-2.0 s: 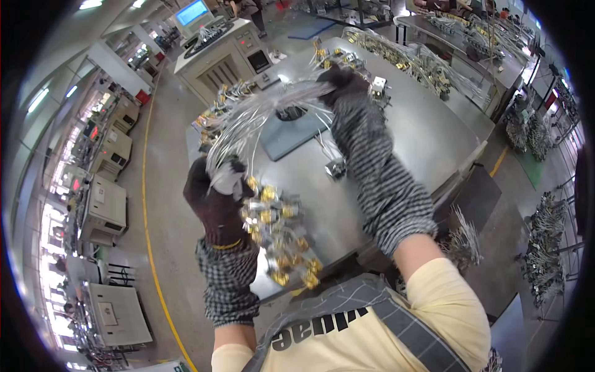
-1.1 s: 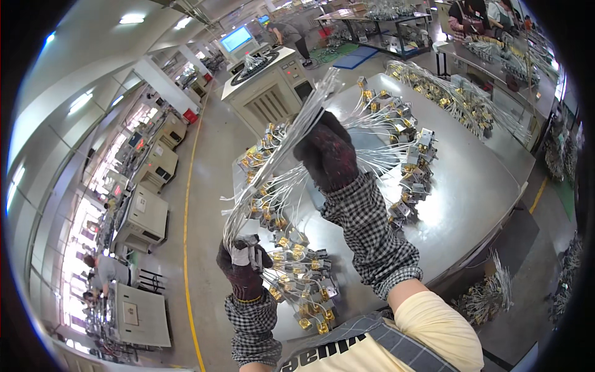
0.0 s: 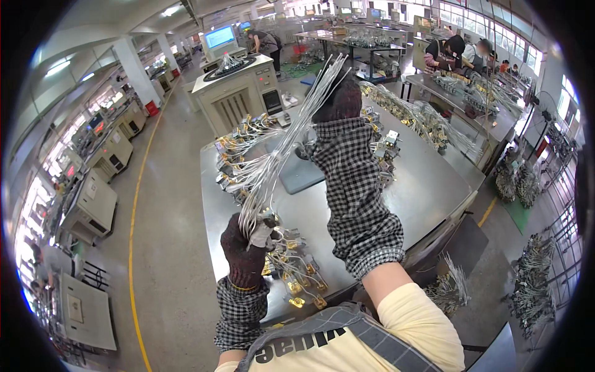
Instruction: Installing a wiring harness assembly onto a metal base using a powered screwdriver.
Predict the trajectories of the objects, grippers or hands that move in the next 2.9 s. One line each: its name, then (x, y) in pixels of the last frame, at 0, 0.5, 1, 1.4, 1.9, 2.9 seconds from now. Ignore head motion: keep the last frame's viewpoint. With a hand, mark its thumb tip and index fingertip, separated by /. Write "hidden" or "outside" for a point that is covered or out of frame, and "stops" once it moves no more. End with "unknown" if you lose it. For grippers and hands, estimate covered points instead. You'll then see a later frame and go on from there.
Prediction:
bundle of silver wires with metal and brass switches: (260, 205) (239, 207) (261, 191) (305, 179) (333, 222) (348, 164)
left hand: (266, 221)/(260, 215) (240, 215)/(230, 198) (240, 181)/(229, 166) (287, 123)/(279, 120) (326, 156)/(320, 154) (176, 332)/(179, 332)
right hand: (328, 72)/(318, 76) (347, 82)/(335, 79) (307, 139)/(309, 131) (322, 140)/(315, 131) (331, 148)/(325, 140) (303, 223)/(300, 200)

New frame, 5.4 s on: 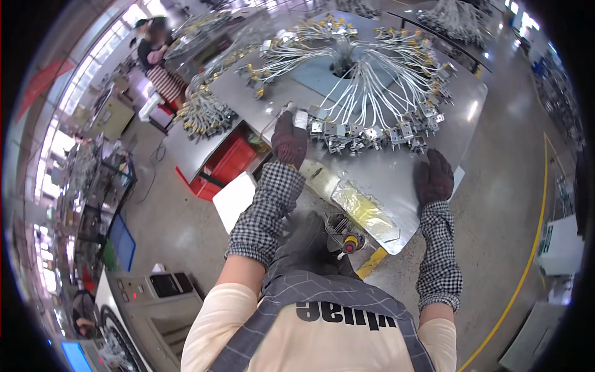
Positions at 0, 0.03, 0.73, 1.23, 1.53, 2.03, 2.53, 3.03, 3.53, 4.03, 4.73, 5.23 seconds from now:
bundle of silver wires with metal and brass switches: (349, 46) (349, 46) (371, 53) (386, 58) (386, 57) (367, 44) (362, 42) (357, 50) stops
yellow powered screwdriver: (350, 244) (350, 244) (350, 244) (350, 244) (350, 244) (350, 244) (350, 244) (350, 244) (378, 265) (304, 204) (331, 92) (304, 80)
metal switch with silver wire: hidden hidden hidden hidden hidden hidden (286, 84) (300, 92) (306, 104) (313, 98) (302, 105) (304, 110)
left hand: (309, 119)/(297, 111) (313, 117)/(301, 109) (347, 73)/(346, 53) (343, 78)/(351, 69) (347, 73)/(351, 65) (354, 69)/(357, 58) (271, 93)/(295, 79) (298, 95)/(311, 83) (300, 103)/(316, 94) (311, 106)/(321, 90) (297, 117)/(310, 96) (296, 119)/(308, 102)
right hand: (430, 166)/(437, 153) (429, 166)/(435, 152) (407, 29)/(431, 33) (382, 88)/(387, 88) (384, 79)/(386, 79) (374, 68)/(381, 72) (381, 66)/(391, 58) (338, 225)/(329, 230) (375, 260)/(386, 263) (280, 206)/(308, 181) (316, 74)/(360, 64) (279, 67)/(329, 54)

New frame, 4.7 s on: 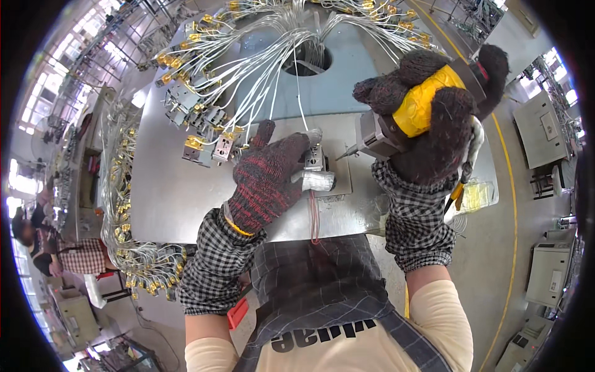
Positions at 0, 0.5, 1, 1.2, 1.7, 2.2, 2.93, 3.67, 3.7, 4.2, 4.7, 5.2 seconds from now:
yellow powered screwdriver: (418, 110) (396, 118) (382, 125) (385, 120) (387, 115) (443, 105) (410, 117) (388, 126) (387, 126) (403, 135) (390, 121) (443, 110)
metal switch with silver wire: (314, 156) (321, 160) (320, 164) (320, 164) (320, 164) (376, 163) hidden hidden hidden hidden hidden hidden
metal switch with silver wire: hidden hidden hidden hidden (301, 171) (333, 165) (318, 164) (320, 166) (318, 165) (318, 165) (318, 165) (355, 163)
metal switch with silver wire: hidden hidden hidden hidden hidden hidden hidden hidden hidden hidden (290, 185) (332, 165)
left hand: (319, 178)/(315, 133) (317, 181)/(316, 144) (267, 179)/(271, 138) (284, 183)/(289, 140) (308, 188)/(302, 156) (347, 188)/(333, 135) (325, 183)/(318, 146) (328, 186)/(318, 146) (322, 187)/(312, 147) (272, 191)/(266, 166) (305, 203)/(290, 160) (335, 187)/(327, 138)
right hand: (449, 97)/(465, 50) (406, 127)/(462, 49) (376, 137)/(451, 50) (356, 121)/(424, 51) (370, 109)/(431, 53) (473, 86)/(496, 54) (445, 109)/(492, 51) (378, 121)/(416, 63) (386, 115)/(410, 68) (401, 135)/(395, 73) (414, 129)/(396, 88) (463, 92)/(502, 62)

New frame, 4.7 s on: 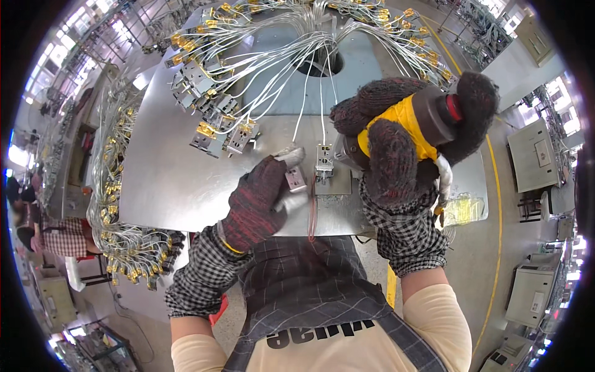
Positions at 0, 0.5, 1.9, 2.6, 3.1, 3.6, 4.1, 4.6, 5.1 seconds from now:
yellow powered screwdriver: (398, 128) (449, 122) (404, 126) (402, 126) (404, 124) (404, 129) (405, 131) (401, 127) (450, 117)
metal switch with silver wire: (324, 159) (361, 163) hidden hidden hidden hidden hidden hidden hidden
metal switch with silver wire: (295, 179) (339, 163) (327, 161) (327, 161) (327, 161) (327, 161) (327, 161) (327, 161) (376, 160)
metal switch with silver wire: hidden hidden hidden (269, 145) (269, 145) (269, 145) (269, 145) (306, 176) (349, 170)
left hand: (306, 198)/(296, 154) (338, 185)/(336, 137) (226, 141)/(227, 109) (246, 113)/(242, 84) (250, 149)/(243, 122) (249, 176)/(245, 127) (221, 140)/(231, 117) (303, 203)/(309, 150) (353, 196)/(355, 144)
right hand: (421, 136)/(407, 98) (471, 107)/(506, 87) (405, 121)/(464, 76) (403, 118)/(474, 70) (408, 109)/(459, 67) (402, 115)/(460, 70) (402, 115)/(468, 72) (392, 122)/(462, 72) (472, 97)/(479, 67)

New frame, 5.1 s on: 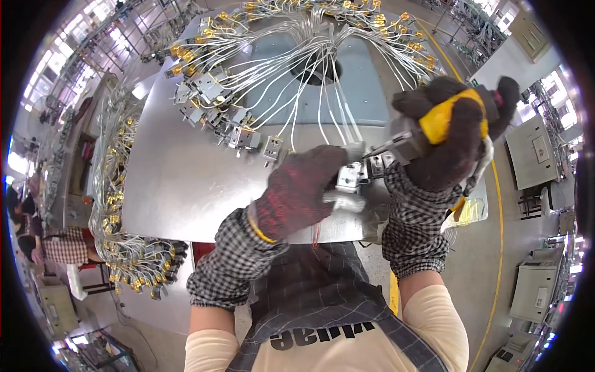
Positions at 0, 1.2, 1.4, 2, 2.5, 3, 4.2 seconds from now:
yellow powered screwdriver: (444, 121) (402, 140) (399, 136) (392, 131) (397, 130) (423, 129) (397, 141)
metal switch with silver wire: (349, 177) (326, 168) (326, 168) (326, 168) (326, 168) (326, 168) hidden
metal switch with silver wire: (272, 149) (272, 149) (276, 152) (285, 159) (308, 171) (322, 167) (325, 168)
metal switch with silver wire: hidden hidden hidden hidden (253, 146) (253, 146) (299, 173)
left hand: (354, 202)/(354, 151) (331, 186)/(329, 139) (300, 181)/(302, 136) (294, 178)/(292, 136) (305, 193)/(305, 154) (327, 187)/(323, 151) (309, 195)/(303, 155)
right hand: (465, 101)/(471, 69) (398, 130)/(437, 76) (379, 133)/(419, 73) (424, 120)/(408, 83) (426, 119)/(413, 77) (438, 116)/(481, 82) (418, 139)/(434, 83)

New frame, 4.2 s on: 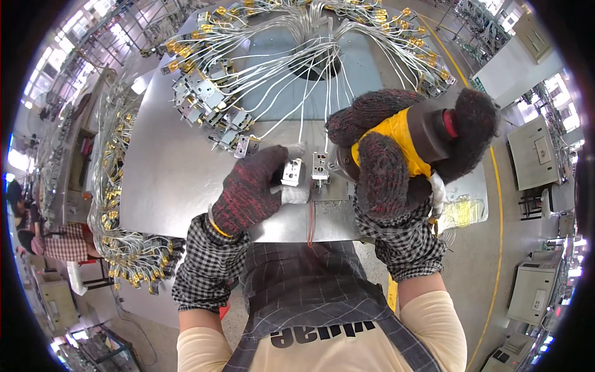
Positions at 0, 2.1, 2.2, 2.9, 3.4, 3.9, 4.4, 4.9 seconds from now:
yellow powered screwdriver: (392, 141) (410, 131) (400, 135) (393, 131) (412, 125) (413, 131) (404, 128) (388, 127)
metal switch with silver wire: (292, 172) (352, 184) (352, 184) (352, 184) (352, 184) hidden hidden hidden
metal switch with silver wire: (244, 146) (324, 166) (323, 166) (351, 184) stops
metal switch with silver wire: hidden hidden hidden (256, 138) (296, 172) (323, 173) (323, 169) (319, 163)
metal switch with silver wire: hidden hidden hidden hidden (255, 137) (255, 137) (255, 137) (275, 151)
left hand: (303, 193)/(298, 152) (328, 189)/(319, 149) (331, 191)/(318, 149) (261, 154)/(252, 115) (320, 198)/(307, 148) (336, 198)/(326, 150) (323, 190)/(323, 152) (260, 157)/(274, 115)
right hand: (414, 140)/(434, 81) (422, 123)/(478, 76) (393, 123)/(462, 72) (371, 124)/(454, 74) (433, 113)/(478, 65) (443, 120)/(480, 83) (418, 130)/(472, 73) (385, 125)/(450, 66)

